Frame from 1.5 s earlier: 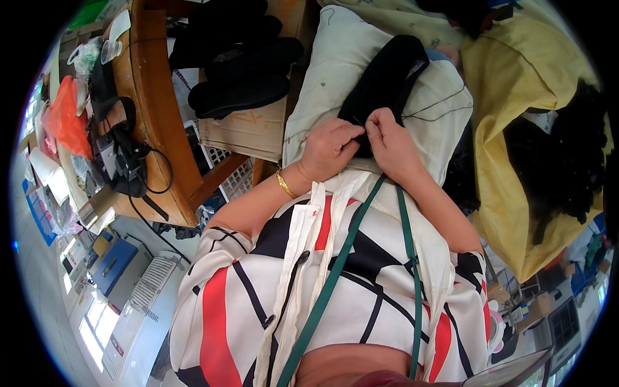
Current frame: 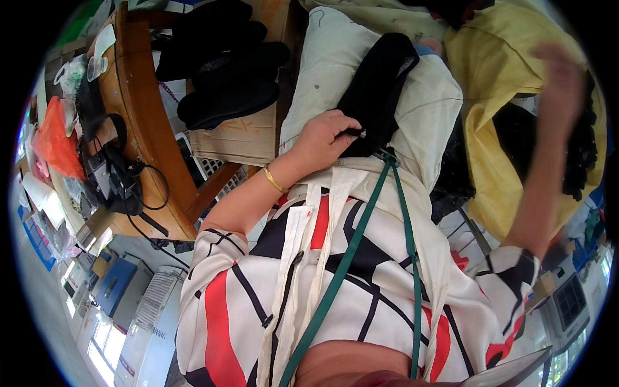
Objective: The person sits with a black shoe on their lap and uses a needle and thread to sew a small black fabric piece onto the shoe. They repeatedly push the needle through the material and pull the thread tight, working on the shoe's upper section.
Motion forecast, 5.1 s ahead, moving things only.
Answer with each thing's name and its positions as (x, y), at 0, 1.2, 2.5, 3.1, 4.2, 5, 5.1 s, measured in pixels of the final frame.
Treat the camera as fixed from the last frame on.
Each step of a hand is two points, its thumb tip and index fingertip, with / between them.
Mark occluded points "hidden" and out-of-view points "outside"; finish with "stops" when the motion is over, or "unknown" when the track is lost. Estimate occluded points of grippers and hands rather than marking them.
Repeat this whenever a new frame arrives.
black cloth shoe: (377, 92) (374, 97) (339, 94) (335, 91) (335, 97) stops
sewing needle with black thread: (542, 50) (371, 66) (469, 105) (361, 52) (382, 74) (447, 142) (461, 128)
left hand: (351, 139)/(357, 128) (357, 134)/(355, 129) (342, 27)/(326, 25) (339, 78)/(331, 70) (338, 77)/(340, 58) (354, 79)/(336, 63) (359, 72)/(341, 61)
right hand: (541, 55)/(536, 47) (370, 72)/(380, 83) (473, 108)/(476, 108) (358, 80)/(357, 67) (386, 64)/(381, 78) (449, 152)/(447, 146) (462, 132)/(460, 123)

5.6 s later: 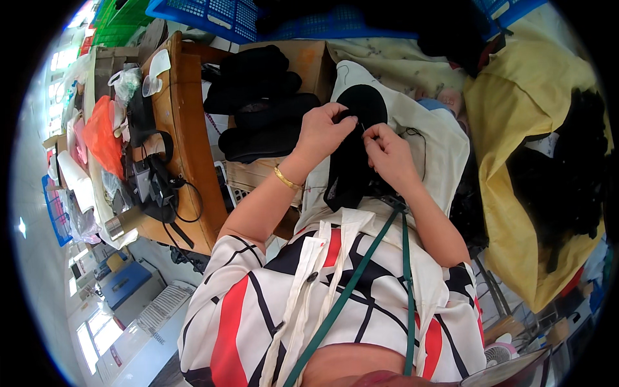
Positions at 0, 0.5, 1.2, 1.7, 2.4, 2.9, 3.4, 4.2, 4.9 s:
black cloth shoe: (352, 145) (352, 145) (351, 145) (352, 146) (354, 149) (356, 148) (355, 149) (355, 148) (363, 181)
sewing needle with black thread: (364, 129) (362, 129) (362, 128) (361, 128) (352, 116) (403, 117) (531, 146) (389, 107) (362, 174)
left hand: (354, 119)/(348, 116) (354, 119)/(349, 119) (354, 116)/(352, 121) (356, 116)/(353, 122) (351, 116)/(353, 118) (353, 115)/(354, 122) (353, 118)/(350, 114) (357, 135)/(360, 115) (377, 157)/(386, 142)
right hand: (367, 141)/(367, 139) (369, 141)/(368, 137) (366, 138)/(368, 132) (365, 136)/(369, 132) (365, 120)/(366, 118) (415, 104)/(414, 107) (539, 145)/(541, 137) (404, 97)/(393, 106) (363, 184)/(371, 189)

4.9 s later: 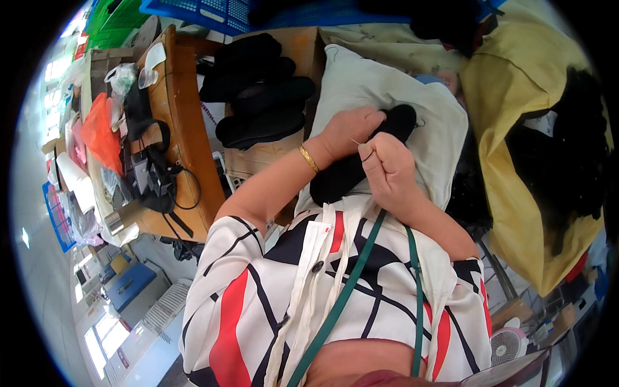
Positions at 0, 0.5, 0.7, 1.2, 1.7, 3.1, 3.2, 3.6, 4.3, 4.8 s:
black cloth shoe: (361, 157) (367, 158) (369, 158) (371, 162) (364, 164) (371, 156) stops
sewing needle with black thread: (358, 143) (415, 129) (468, 147) (403, 130) (386, 138) (553, 179) (558, 185) (535, 167) (403, 143) (383, 145)
left hand: (374, 132)/(383, 117) (397, 134)/(382, 136) (387, 146)/(376, 145) (388, 137)/(381, 140) (379, 135)/(375, 137) (386, 140)/(381, 136) (385, 139)/(381, 130) (386, 134)/(381, 130) (387, 148)/(385, 153) (379, 138)/(379, 142)
right hand: (360, 152)/(368, 158) (413, 137)/(415, 136) (467, 148)/(470, 147) (413, 135)/(413, 129) (401, 141)/(400, 139) (563, 176)/(561, 177) (567, 180)/(566, 182) (535, 169)/(538, 162) (410, 149)/(410, 142) (396, 148)/(394, 146)

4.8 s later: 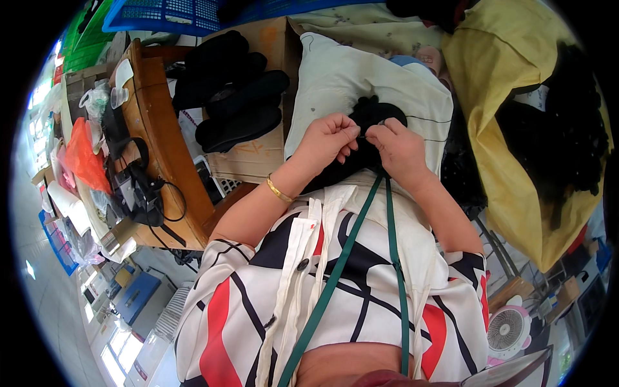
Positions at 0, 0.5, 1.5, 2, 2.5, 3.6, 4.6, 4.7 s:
sewing needle with black thread: (362, 136) (358, 132) (548, 157) (557, 140) (572, 102) hidden hidden hidden
small thread snips on green strap: (381, 170) (381, 170) (381, 170) (381, 170) (381, 170) (402, 165) (383, 176) (383, 176)
left hand: (357, 129)/(357, 133) (363, 134)/(365, 137) (361, 148)/(364, 145) (370, 129)/(366, 128) (365, 126)/(362, 125) (368, 119)/(367, 120) (371, 142)/(369, 136) (371, 152)/(370, 144)
right hand: (376, 138)/(374, 137) (367, 133)/(368, 131) (559, 162)/(558, 156) unknown

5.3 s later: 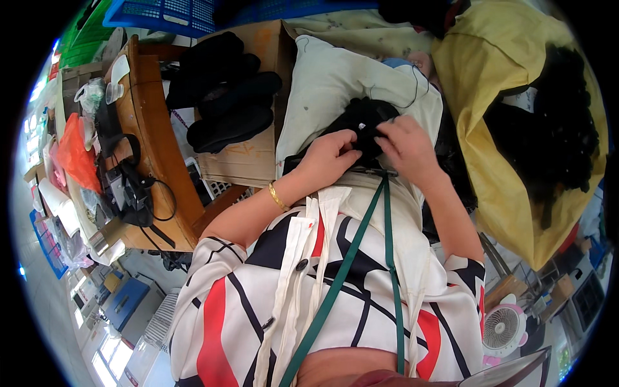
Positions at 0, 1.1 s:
black cloth shoe: (348, 141) (567, 98)
left hand: (357, 154)/(352, 149) (346, 110)/(350, 104)
right hand: (386, 140)/(384, 126) (564, 136)/(557, 121)

